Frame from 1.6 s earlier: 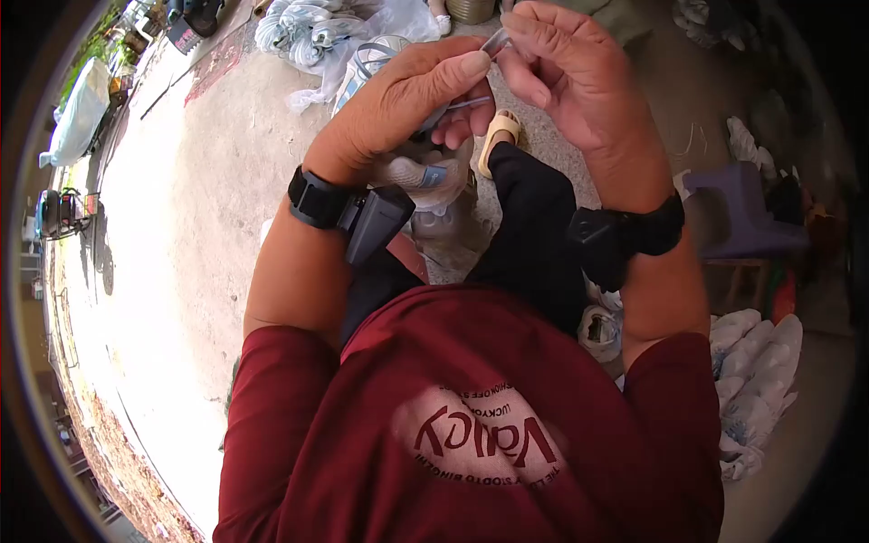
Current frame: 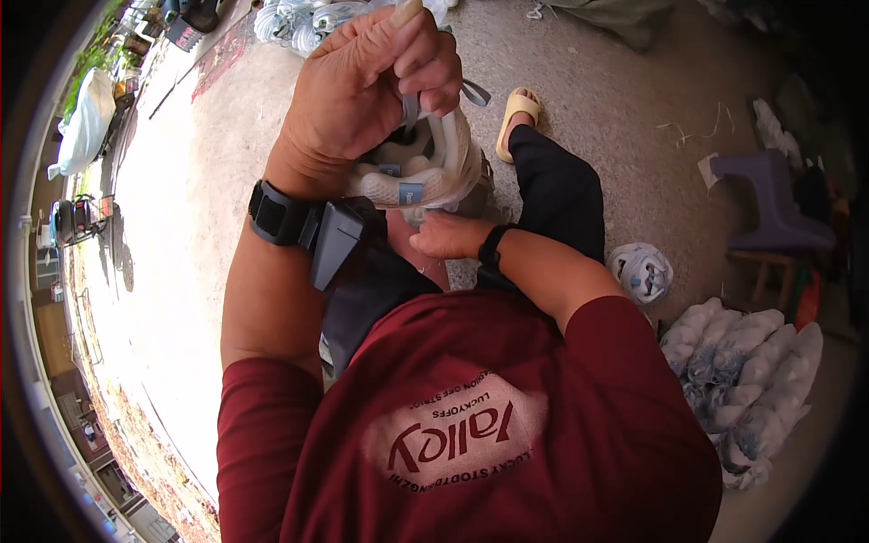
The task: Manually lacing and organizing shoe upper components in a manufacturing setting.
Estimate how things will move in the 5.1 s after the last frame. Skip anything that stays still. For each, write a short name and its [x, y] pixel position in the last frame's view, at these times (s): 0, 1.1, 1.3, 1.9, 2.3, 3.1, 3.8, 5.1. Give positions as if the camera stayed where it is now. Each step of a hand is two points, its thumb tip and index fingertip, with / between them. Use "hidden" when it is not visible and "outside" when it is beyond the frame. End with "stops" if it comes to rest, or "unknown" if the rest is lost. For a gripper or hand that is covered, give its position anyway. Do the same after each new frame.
tall stack of white and blue shoe uppers: [414, 163] [520, 168] [499, 141] [473, 123] [486, 118] [387, 95] [388, 91] [468, 102]
grey shoelace: [411, 106] [556, 127] [539, 159] [522, 164] [544, 159] [533, 153] [523, 148] [529, 190]
small stack of white and blue shoe uppers: [638, 271] [638, 271] [638, 271] [638, 268] [691, 237] [572, 161] [535, 165] [570, 167]
left hand: [410, 13]/[393, 73] [516, 159]/[499, 191] [460, 102]/[434, 143] [465, 113]/[419, 159] [496, 152]/[481, 167] [513, 197]/[529, 195] [522, 168]/[529, 185] [517, 195]/[475, 201]

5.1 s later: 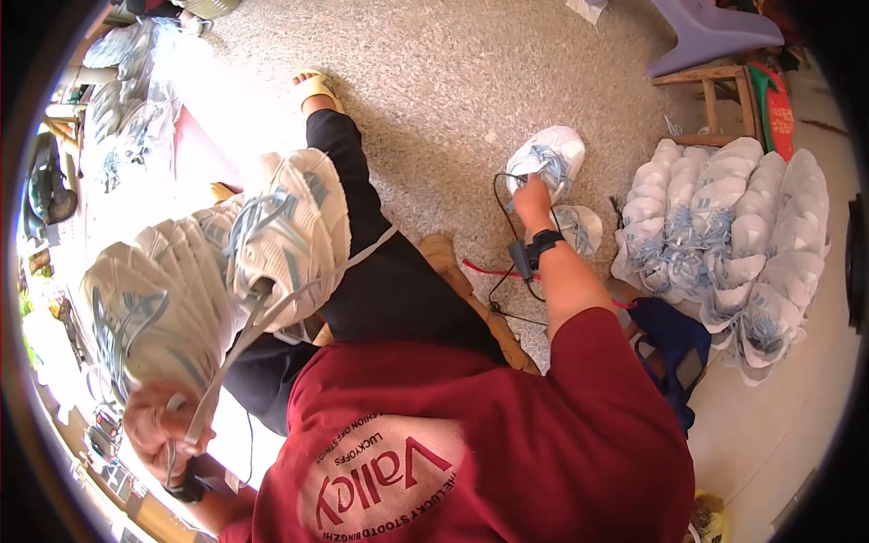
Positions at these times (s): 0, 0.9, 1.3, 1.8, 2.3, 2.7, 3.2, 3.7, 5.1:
tall stack of white and blue shoe uppers: [156, 301] [157, 284] [154, 282] [134, 347] [139, 369] [146, 345] [129, 406] [129, 410] [141, 353]
grey shoelace: [244, 346] [263, 337] [270, 330] [236, 361] [197, 368] [166, 372] [130, 376] [124, 398] [226, 382]
small stack of white and blue shoe uppers: [289, 238] [281, 243] [284, 240] [278, 261] hidden hidden hidden hidden [325, 213]
medium stack of white and blue shoe uppers: [547, 160] [549, 159] [549, 151] [502, 180] [221, 538] [219, 507] outside [222, 476] [264, 276]
left hand: [200, 449]/[204, 432] [183, 448]/[186, 440] [195, 450]/[198, 440] [211, 397]/[208, 393] [274, 392]/[265, 346] [299, 384]/[294, 336] [156, 397]/[185, 391] [141, 416]/[169, 414] [194, 405]/[202, 391]
right hand: [520, 186]/[521, 183] [507, 194]/[528, 186] [510, 170]/[525, 170] [586, 187]/[543, 154] [382, 447]/[317, 285] [364, 405]/[317, 287] [323, 432]/[266, 267] [220, 350]/[228, 321] [528, 234]/[540, 236]

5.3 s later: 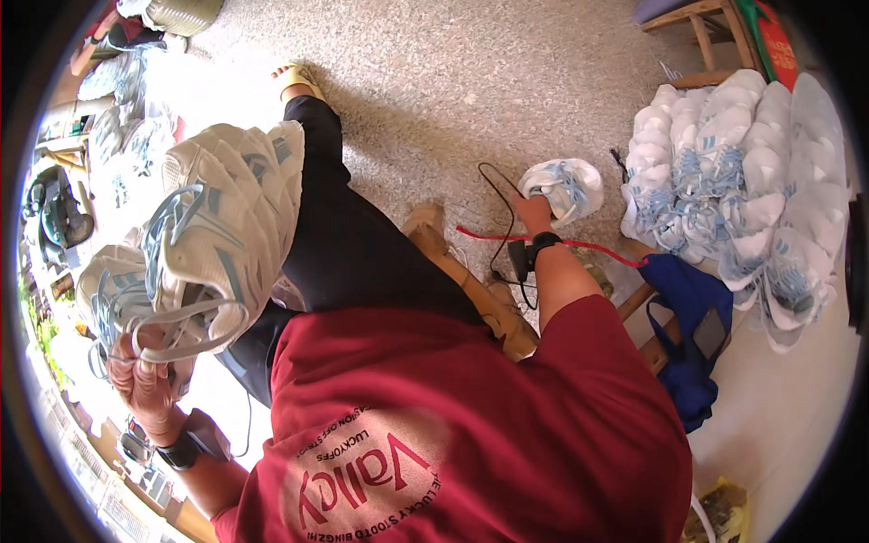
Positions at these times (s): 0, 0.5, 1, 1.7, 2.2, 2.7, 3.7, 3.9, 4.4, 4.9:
tall stack of white and blue shoe uppers: [115, 288] [120, 290] [117, 308] [119, 337] [127, 335] hidden hidden hidden [136, 329] [122, 379]
grey shoelace: [183, 349] [186, 345] [196, 322] hidden hidden hidden hidden hidden hidden [79, 339]
small stack of white and blue shoe uppers: [272, 156] [278, 154] [265, 177] hidden hidden hidden hidden hidden hidden hidden
medium stack of white and blue shoe uppers: [217, 238] [216, 228] [215, 240] [194, 300] hidden hidden hidden hidden hidden [169, 371]
medium stack of white and blue shoe uppers: [562, 190] [564, 196] [574, 167] [229, 257] [179, 302] [152, 356] [158, 347] [152, 356] [144, 373] [122, 418]
left hand: [145, 356]/[156, 361] [144, 348]/[148, 338] [157, 330]/[167, 328] [166, 284]/[181, 300] [231, 328]/[200, 268] unknown
right hand: [508, 197]/[526, 198] [540, 185]/[530, 190] [596, 170]/[587, 155] [425, 338]/[388, 220] [354, 439]/[277, 348] [302, 444]/[225, 346] [342, 435]/[264, 321] [323, 431]/[247, 326] [310, 413]/[218, 352] [215, 429]/[173, 360]

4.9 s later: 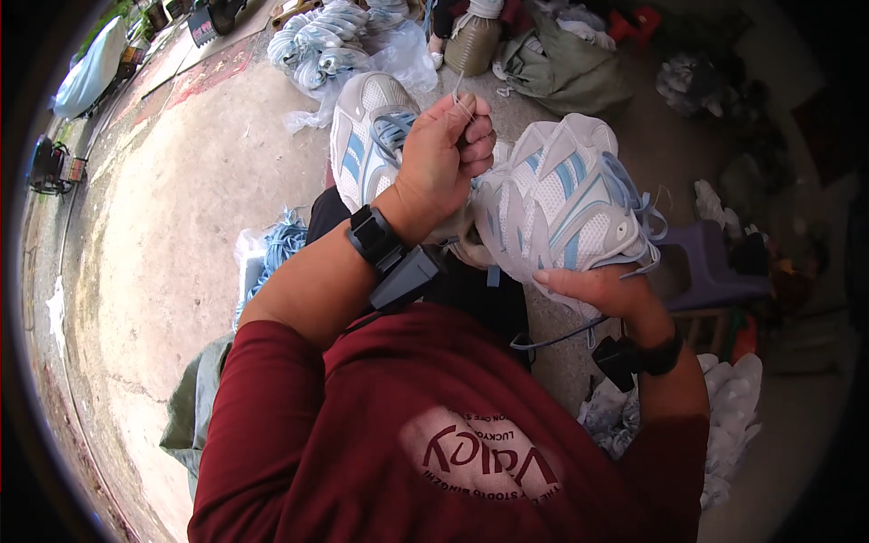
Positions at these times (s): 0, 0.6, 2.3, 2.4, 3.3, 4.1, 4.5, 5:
tall stack of white and blue shoe uppers: [373, 138] [391, 152] [392, 163] [392, 162] [336, 271] [375, 256] [361, 236] [371, 240]
grey shoelace: [456, 95] [550, 228] [558, 151] [564, 151] [456, 254] [476, 354] [483, 351] [512, 339]
small stack of white and blue shoe uppers: hidden hidden hidden hidden [553, 223] [516, 208] [518, 202] [527, 209]
medium stack of white and blue shoe uppers: [482, 217] [492, 157] hidden hidden hidden hidden hidden hidden
medium stack of white and blue shoe uppers: [570, 204] [556, 189] [533, 284] [534, 284] [594, 311] [562, 276] [578, 271] [563, 280]
left hand: [471, 97]/[482, 114] [552, 240]/[577, 228] [514, 196]/[517, 229] [509, 197]/[509, 234] [488, 376]/[495, 362] outside [500, 261]/[526, 246] [492, 256]/[474, 261]
right hand: [547, 278]/[539, 230] [492, 273]/[486, 246] [522, 142]/[561, 146] [541, 153]/[560, 146] [454, 290]/[480, 267] [471, 300]/[479, 304] [520, 280]/[532, 289] [511, 309]/[528, 311]

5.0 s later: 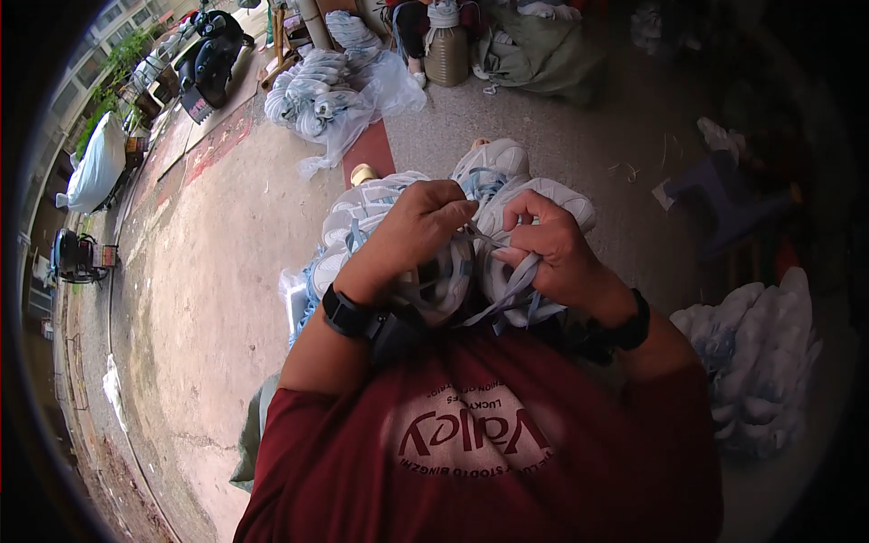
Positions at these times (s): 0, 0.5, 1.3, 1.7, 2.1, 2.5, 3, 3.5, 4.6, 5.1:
tall stack of white and blue shoe uppers: [373, 224] [342, 240] [409, 244] [365, 226] [364, 243] [375, 239] [430, 255] [393, 206] [400, 246] [403, 255]
grey shoelace: [513, 282] [495, 246] [529, 280] [427, 329] [422, 269] [470, 253] [428, 249] [436, 295] [463, 285] [471, 299]
small stack of white and blue shoe uppers: [492, 167] [490, 165] [501, 170] [476, 180] [469, 180] [466, 179] [463, 182] [517, 169] [480, 174] [471, 176]
medium stack of white and blue shoe uppers: [543, 217] [537, 208] [516, 226] [542, 211] [542, 220] [549, 216] [531, 240] [528, 218] [537, 224] [546, 224]
left hand: [474, 213]/[464, 223] [418, 147]/[414, 174] [399, 157]/[388, 188] [456, 239]/[445, 240] [411, 199]/[420, 235] [453, 266]/[465, 248] [374, 192]/[355, 187] [438, 244]/[439, 238] [429, 209]/[431, 210] [321, 242]/[324, 241]
right hand: [504, 254]/[520, 253] [471, 228]/[486, 250] [564, 277]/[538, 278] [462, 298]/[455, 277] [447, 249]/[450, 254] [450, 239]/[444, 236] [463, 243]/[458, 243] [445, 256]/[442, 249] [471, 294]/[481, 291] [469, 264]/[483, 255]

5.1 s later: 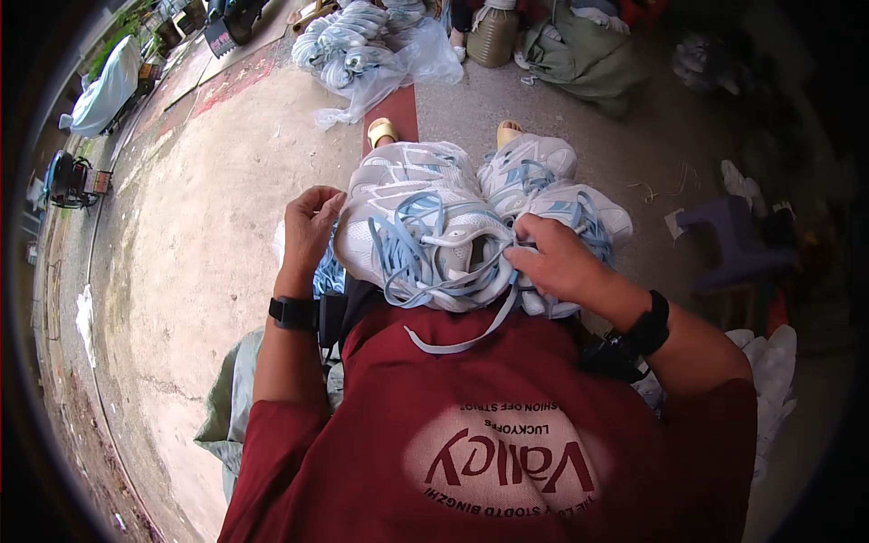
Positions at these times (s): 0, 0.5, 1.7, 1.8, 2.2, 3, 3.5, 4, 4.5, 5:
tall stack of white and blue shoe uppers: [418, 228] [430, 209] [668, 257] [668, 257] [668, 257] hidden hidden hidden hidden hidden
grey shoelace: [505, 292] [479, 191] hidden hidden hidden hidden hidden hidden hidden hidden
medium stack of white and blue shoe uppers: [577, 228] [581, 239] [669, 307] [669, 307] [669, 307] hidden hidden hidden hidden hidden
green woven sack: [231, 407] [231, 407] [231, 407] [231, 407] [231, 407] [231, 407] [231, 407] [231, 407] [263, 437] [285, 437]
left hand: [345, 198]/[347, 198] [369, 235]/[397, 228] [498, 202]/[489, 195] [492, 204]/[484, 199] [460, 227]/[454, 230] [393, 249]/[395, 249] [334, 303]/[337, 305] [284, 417]/[285, 416] [334, 421]/[335, 423] [303, 413]/[276, 408]
right hand: [512, 254]/[524, 248] [520, 188]/[530, 204] [586, 324]/[590, 323] [579, 320]/[582, 320] [565, 314]/[563, 313] [600, 182]/[597, 175] [536, 225]/[538, 224] [505, 244]/[500, 237] [491, 237]/[489, 236] [496, 236]/[498, 234]

